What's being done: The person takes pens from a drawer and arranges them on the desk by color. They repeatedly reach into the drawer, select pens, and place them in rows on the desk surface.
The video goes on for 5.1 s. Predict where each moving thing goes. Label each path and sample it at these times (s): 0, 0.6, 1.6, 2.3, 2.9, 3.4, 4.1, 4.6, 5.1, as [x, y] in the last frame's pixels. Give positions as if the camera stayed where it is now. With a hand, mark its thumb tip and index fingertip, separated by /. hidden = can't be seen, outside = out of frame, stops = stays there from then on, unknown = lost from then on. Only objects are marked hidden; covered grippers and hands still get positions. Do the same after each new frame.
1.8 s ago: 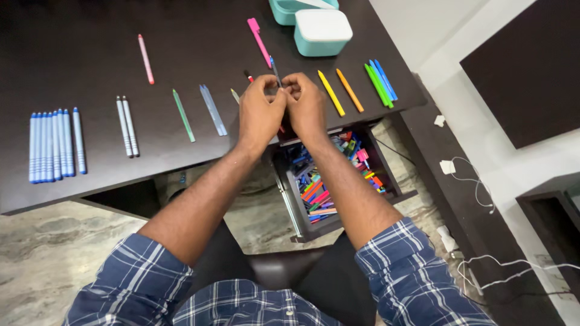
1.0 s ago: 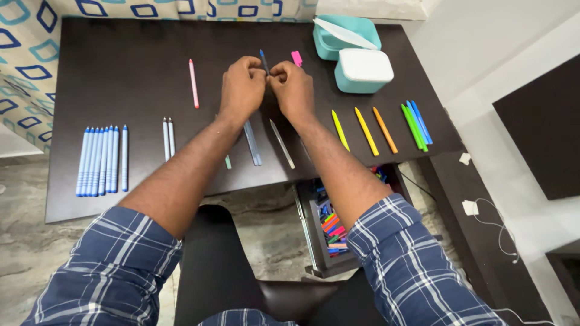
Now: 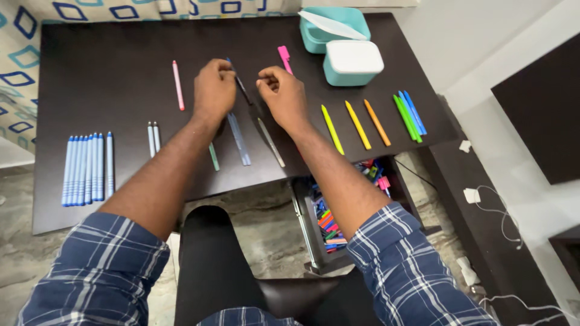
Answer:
black pen with blue tip: hidden hidden hidden hidden [361, 206] [367, 160] [291, 81] [251, 76] [246, 84]
left hand: [229, 71]/[227, 66] [319, 113]/[325, 101] [362, 214]/[360, 201] [364, 214]/[364, 204] [376, 215]/[377, 207] [377, 188]/[374, 174] [285, 96]/[282, 88] [233, 85]/[229, 77] [231, 87]/[233, 75]
right hand: [259, 82]/[261, 75] [364, 118]/[361, 115] [375, 214]/[375, 212] [378, 213]/[380, 210] [375, 211]/[373, 206] [379, 178]/[375, 178] [293, 93]/[295, 96] [251, 83]/[259, 85] [245, 86]/[251, 88]

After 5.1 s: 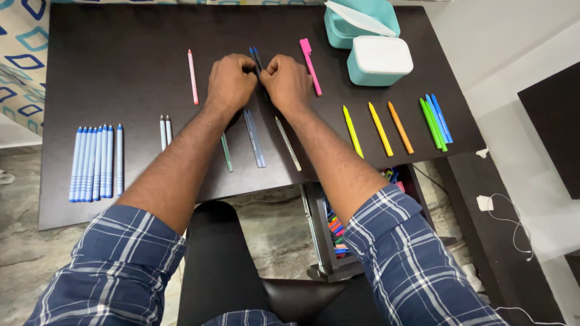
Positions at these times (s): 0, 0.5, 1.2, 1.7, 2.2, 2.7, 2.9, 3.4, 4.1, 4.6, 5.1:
purple pen: hidden hidden hidden hidden hidden hidden hidden [364, 226] [406, 186] [402, 141] [344, 114]
left hand: [249, 73]/[252, 61] [249, 72]/[248, 59] [286, 66]/[286, 57] [406, 144]/[406, 139] [390, 199]/[390, 194] [371, 231]/[372, 223] [367, 237]/[368, 226] [372, 224]/[371, 222] [396, 202]/[396, 200] [406, 164]/[405, 159] [351, 131]/[346, 118]
right hand: [263, 73]/[270, 75] [262, 74]/[269, 76] [311, 75]/[308, 73] [415, 138]/[411, 138] [402, 201]/[400, 199] [388, 213]/[387, 211] [394, 212]/[393, 212] [404, 211]/[401, 211] [421, 195]/[416, 196] [416, 157]/[414, 153] [354, 126]/[355, 123]

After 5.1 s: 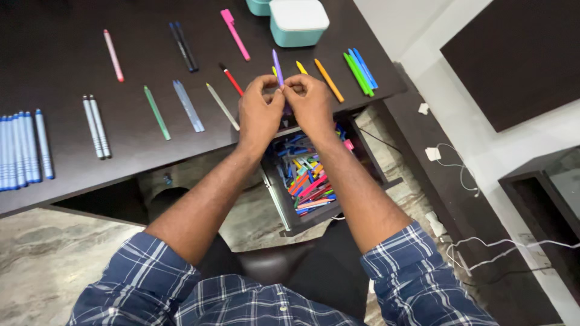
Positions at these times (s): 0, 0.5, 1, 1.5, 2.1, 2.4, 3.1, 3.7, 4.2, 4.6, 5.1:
purple pen: [282, 81] [263, 87] [263, 92] [265, 93] [266, 103] stops
neon pink pencil: hidden hidden hidden hidden hidden [328, 186] [325, 188] [323, 188] [336, 177] [341, 163] [334, 109]
left hand: [280, 91]/[274, 79] [262, 93]/[255, 78] [260, 93]/[254, 76] [260, 98]/[255, 83] [316, 119]/[317, 105] [333, 151]/[333, 144] [316, 189]/[315, 188] [314, 191]/[312, 189] [324, 189]/[321, 186] [343, 168]/[340, 167] [335, 119]/[332, 117]
right hand: [283, 87]/[285, 84] [269, 96]/[268, 91] [269, 96]/[268, 93] [266, 98]/[272, 95] [323, 103]/[325, 103] [349, 136]/[351, 137] [335, 180]/[338, 179] [335, 181]/[338, 183] [337, 180]/[340, 181] [341, 169]/[339, 169] [336, 126]/[338, 121]

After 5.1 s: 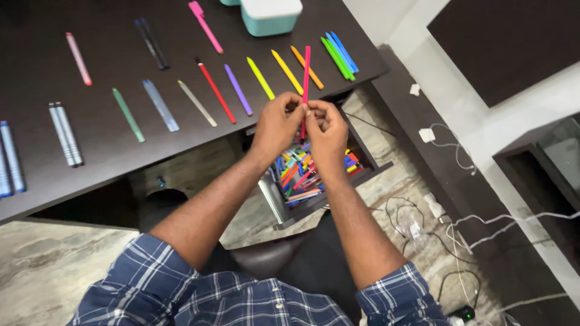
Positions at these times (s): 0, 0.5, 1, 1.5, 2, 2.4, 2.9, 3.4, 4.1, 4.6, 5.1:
neon pink pencil: [305, 94] [191, 48] [110, 32] [111, 47] [113, 51] [112, 49] [109, 54] stops
left hand: [304, 103]/[302, 102] [183, 61]/[182, 55] [80, 35]/[82, 27] [75, 43]/[77, 36] [76, 43]/[77, 38] [75, 40]/[73, 33] [174, 37]/[174, 31] [317, 121]/[316, 119] [309, 177]/[307, 177] [306, 187]/[304, 184] [311, 180]/[306, 178]
right hand: [307, 111]/[308, 105] [191, 75]/[189, 62] [92, 41]/[89, 27] [90, 46]/[88, 41] [91, 47]/[92, 47] [84, 42]/[93, 39] [191, 45]/[194, 43] [326, 122]/[326, 123] [317, 170]/[316, 170] [318, 169]/[318, 169] [324, 166]/[325, 166]

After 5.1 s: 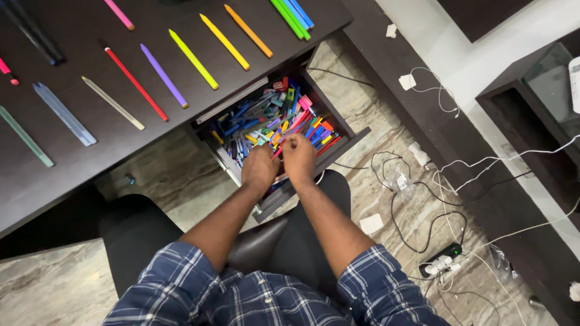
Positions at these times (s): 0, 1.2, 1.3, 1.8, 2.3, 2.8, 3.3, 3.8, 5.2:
neon pink pencil: [4, 67] [4, 67] [4, 67] [4, 67] [4, 67] outside outside outside outside
neon pink pencil: [280, 149] [220, 19] [184, 3] outside outside outside outside outside outside
left hand: [275, 157]/[269, 155] [185, 67]/[183, 69] [144, 55]/[145, 57] outside outside outside outside outside [267, 143]/[267, 135]
right hand: [285, 139]/[287, 139] [194, 50]/[194, 43] [158, 39]/[157, 29] outside outside outside outside outside [274, 143]/[274, 140]

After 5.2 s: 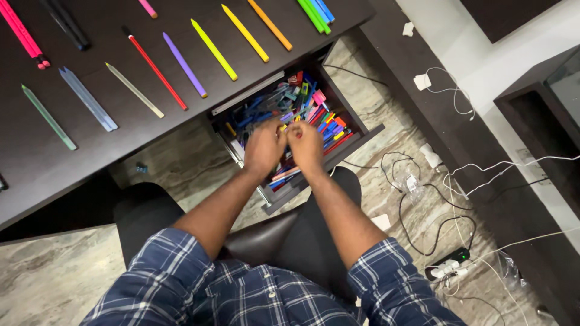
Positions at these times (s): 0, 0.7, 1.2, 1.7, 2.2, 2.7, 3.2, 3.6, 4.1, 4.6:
neon orange pencil: hidden hidden [281, 148] [285, 141] [295, 123] [284, 95] [101, 38] outside outside outside
left hand: [283, 129]/[282, 121] [274, 157]/[273, 154] [274, 157]/[271, 156] [282, 150]/[277, 148] [288, 130]/[283, 125] [273, 86]/[272, 86] [74, 16]/[82, 17] outside outside outside
right hand: [289, 130]/[289, 128] [284, 145]/[285, 145] [284, 145]/[285, 146] [289, 141]/[290, 140] [303, 132]/[305, 118] [292, 107]/[294, 93] [151, 81]/[145, 63] [23, 68]/[10, 46] outside outside

